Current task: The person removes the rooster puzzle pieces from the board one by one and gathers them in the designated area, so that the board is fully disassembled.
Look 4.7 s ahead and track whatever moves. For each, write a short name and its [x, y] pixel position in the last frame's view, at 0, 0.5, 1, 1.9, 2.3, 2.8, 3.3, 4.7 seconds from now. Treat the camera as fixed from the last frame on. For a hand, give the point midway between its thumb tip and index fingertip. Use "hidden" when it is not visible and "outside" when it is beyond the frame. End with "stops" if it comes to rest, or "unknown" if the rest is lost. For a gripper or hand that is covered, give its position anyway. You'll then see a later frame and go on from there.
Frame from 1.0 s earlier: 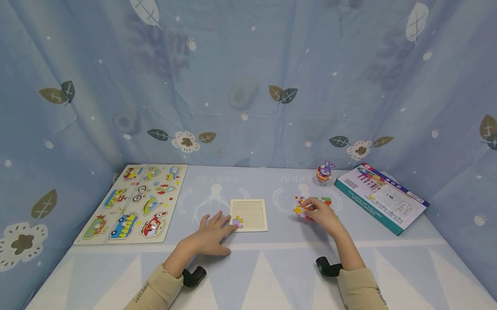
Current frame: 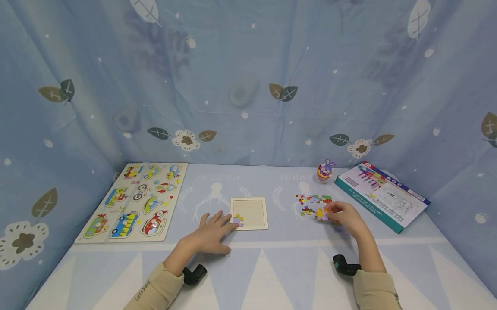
small multicolored puzzle piece: hidden hidden [326, 217] [318, 207] [309, 205] [291, 200] [271, 204] [242, 216]
right hand: [324, 213] [324, 219] [323, 218] [313, 210] [305, 205] [284, 201] [265, 206] [236, 225]

